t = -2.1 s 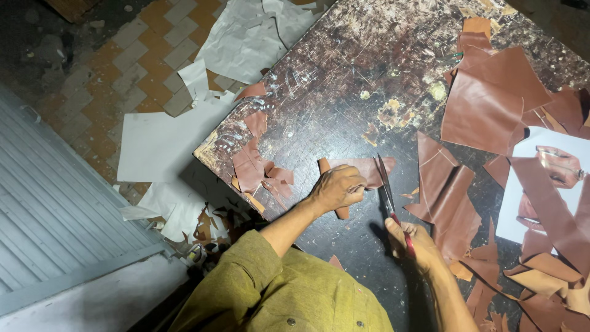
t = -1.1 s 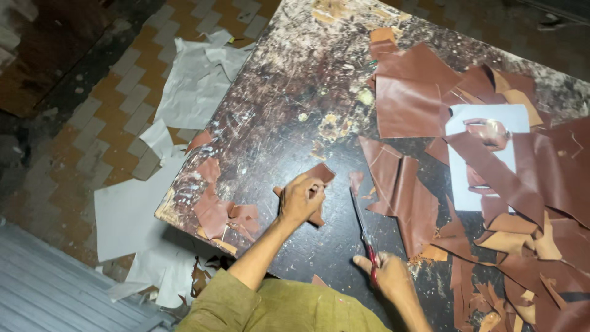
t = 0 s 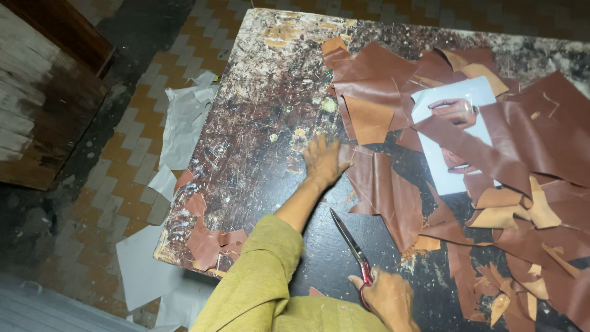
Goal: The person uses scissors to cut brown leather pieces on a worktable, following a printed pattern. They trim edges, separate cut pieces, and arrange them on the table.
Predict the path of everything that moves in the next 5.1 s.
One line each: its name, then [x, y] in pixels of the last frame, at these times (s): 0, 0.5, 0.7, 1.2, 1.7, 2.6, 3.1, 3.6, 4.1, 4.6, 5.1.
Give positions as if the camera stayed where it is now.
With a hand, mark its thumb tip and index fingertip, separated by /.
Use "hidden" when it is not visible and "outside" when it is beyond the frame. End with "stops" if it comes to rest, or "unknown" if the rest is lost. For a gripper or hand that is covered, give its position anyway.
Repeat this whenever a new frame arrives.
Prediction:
red-handled scissors: [361, 258] [349, 232] [413, 254] [418, 281] [422, 166] [396, 296] [400, 307] [399, 300] [397, 290] [391, 267] [389, 257]
large chalk-marked brown leather piece: [383, 192] [334, 161] [301, 175] [299, 196] [339, 196] [347, 225] [341, 217] [347, 222] stops
left hand: [350, 165]/[339, 139] [302, 148]/[300, 140] [265, 196]/[258, 191] [273, 226]/[264, 216] [338, 240]/[338, 241] [364, 293]/[366, 300] [356, 259]/[348, 265] [366, 244]/[364, 212] [371, 251]/[360, 209] stops
right hand: [352, 278]/[373, 282] [341, 243]/[347, 254] [401, 248]/[400, 261] [431, 233]/[432, 251] [409, 178]/[420, 194] [390, 315]/outside [392, 319]/outside [392, 311]/[399, 331] [386, 303]/[393, 320] [380, 282]/[389, 300] [376, 269]/[390, 288]

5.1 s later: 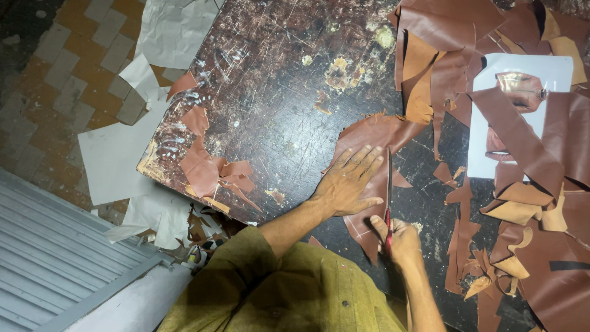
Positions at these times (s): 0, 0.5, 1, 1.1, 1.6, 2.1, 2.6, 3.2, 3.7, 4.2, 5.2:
red-handled scissors: [389, 210] [398, 232] [377, 232] [382, 225] [385, 227] [373, 227] [374, 226] [410, 202] [402, 195] [394, 181] [423, 183]
large chalk-marked brown leather piece: [365, 172] [384, 178] [347, 165] [345, 166] [344, 166] [343, 166] [344, 165] [340, 168] [339, 169] [335, 171] [318, 166]
left hand: [379, 200]/[378, 156] [366, 224]/[373, 217] [363, 196]/[363, 176] [359, 194]/[363, 179] [355, 194]/[366, 181] [355, 194]/[367, 179] [354, 193]/[368, 165] [350, 195]/[372, 172] [351, 197]/[370, 174] [354, 199]/[373, 176] [319, 216]/[330, 201]
right hand: [374, 218]/[380, 237] [389, 238]/[383, 254] [379, 243]/[377, 263] [383, 238]/[381, 255] [379, 242]/[380, 258] [366, 237]/[365, 254] [366, 237]/[363, 254] [412, 220]/[423, 233] [400, 212]/[406, 220] [393, 203]/[400, 211] [387, 182]/[394, 183]

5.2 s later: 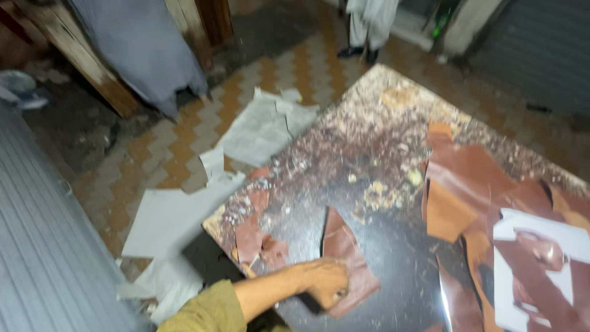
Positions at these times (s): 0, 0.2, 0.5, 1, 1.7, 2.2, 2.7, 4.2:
red-handled scissors: [446, 314] [441, 324] outside outside outside [387, 315] outside [399, 322]
large chalk-marked brown leather piece: [347, 263] [343, 260] [343, 259] [355, 276] [356, 279] [357, 278] [360, 278] [349, 277]
left hand: [339, 312]/[351, 300] [347, 318]/[357, 295] [346, 306]/[352, 299] [342, 318]/[347, 311] [344, 321]/[349, 314] [344, 319]/[349, 314] [335, 281]/[333, 274] [359, 304]/[354, 303]
right hand: [409, 301]/[416, 306] [409, 327]/outside outside outside outside [374, 329]/outside [378, 326]/outside outside

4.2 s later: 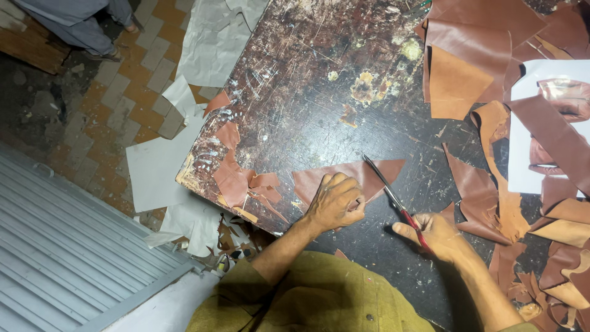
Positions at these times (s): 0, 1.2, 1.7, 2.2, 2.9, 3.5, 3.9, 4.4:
red-handled scissors: [402, 208] [409, 245] hidden hidden [383, 258] [380, 238] [382, 220] [379, 196]
large chalk-marked brown leather piece: [346, 182] [470, 48] hidden hidden hidden hidden hidden hidden
ragged brown leather strip: [476, 198] [493, 210] [331, 127] [343, 160] [354, 176] [357, 184] [357, 177] [357, 167]
left hand: [360, 205]/[355, 205] [481, 187]/[478, 172] [329, 146]/[314, 147] [343, 198]/[333, 182] [358, 221]/[359, 202] [361, 231]/[358, 200] [363, 232]/[360, 197] [364, 235]/[362, 197]
right hand: [395, 229]/[418, 243] [395, 264]/[415, 272] unknown

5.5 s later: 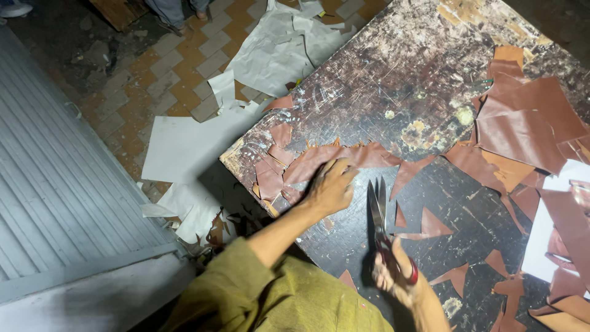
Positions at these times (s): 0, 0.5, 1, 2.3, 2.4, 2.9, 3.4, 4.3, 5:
red-handled scissors: [383, 238] [392, 186] [393, 189] [378, 256] [378, 247] [375, 223] [389, 268] outside outside
ragged brown leather strip: [334, 159] [329, 162] [327, 165] [353, 197] [353, 198] [351, 198] [315, 203] [382, 177] [495, 99]
left hand: [349, 187]/[357, 167] [369, 173]/[368, 158] [366, 170]/[370, 165] [354, 245]/[358, 215] [354, 246]/[358, 215] [354, 252]/[359, 221] [319, 219]/[329, 202] [395, 174]/[394, 172] [425, 281]/[440, 252]
right hand: [399, 240]/[380, 259] [387, 200]/[395, 219] [387, 206]/[399, 226] [369, 266]/[375, 282] [370, 259]/[378, 277] [367, 237]/[378, 255] [396, 282]/[395, 302] outside outside

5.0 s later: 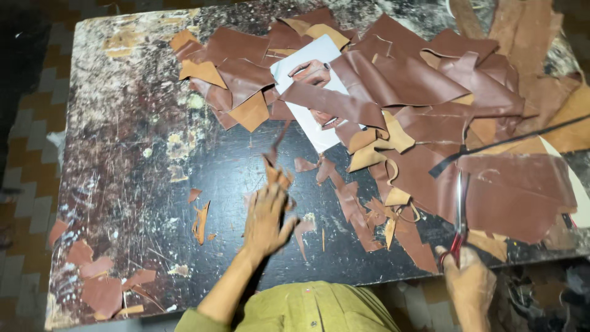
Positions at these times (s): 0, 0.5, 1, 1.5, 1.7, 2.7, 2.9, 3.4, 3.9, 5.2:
red-handled scissors: [460, 226] [448, 203] [448, 203] [448, 203] [448, 203] [450, 196] [447, 198] [452, 203] [387, 211] [389, 216]
bunch of brown and tan leather trimmings: [360, 212] [268, 245] [270, 236] [261, 246] [261, 253] hidden hidden hidden hidden hidden
cluster of small reddish-brown leather scraps: [103, 284] [103, 284] [103, 284] [94, 274] [212, 219] hidden hidden hidden hidden hidden
left hand: [292, 218]/[281, 191] [204, 242]/[192, 230] outside [123, 243]/[80, 242] [222, 229]/[215, 202] [315, 175]/[299, 151] [296, 180]/[286, 161] [259, 188]/[253, 185] [228, 255]/[205, 246] [234, 304]/[224, 301]
right hand: [439, 251]/[453, 253] [307, 257]/[304, 241] unknown

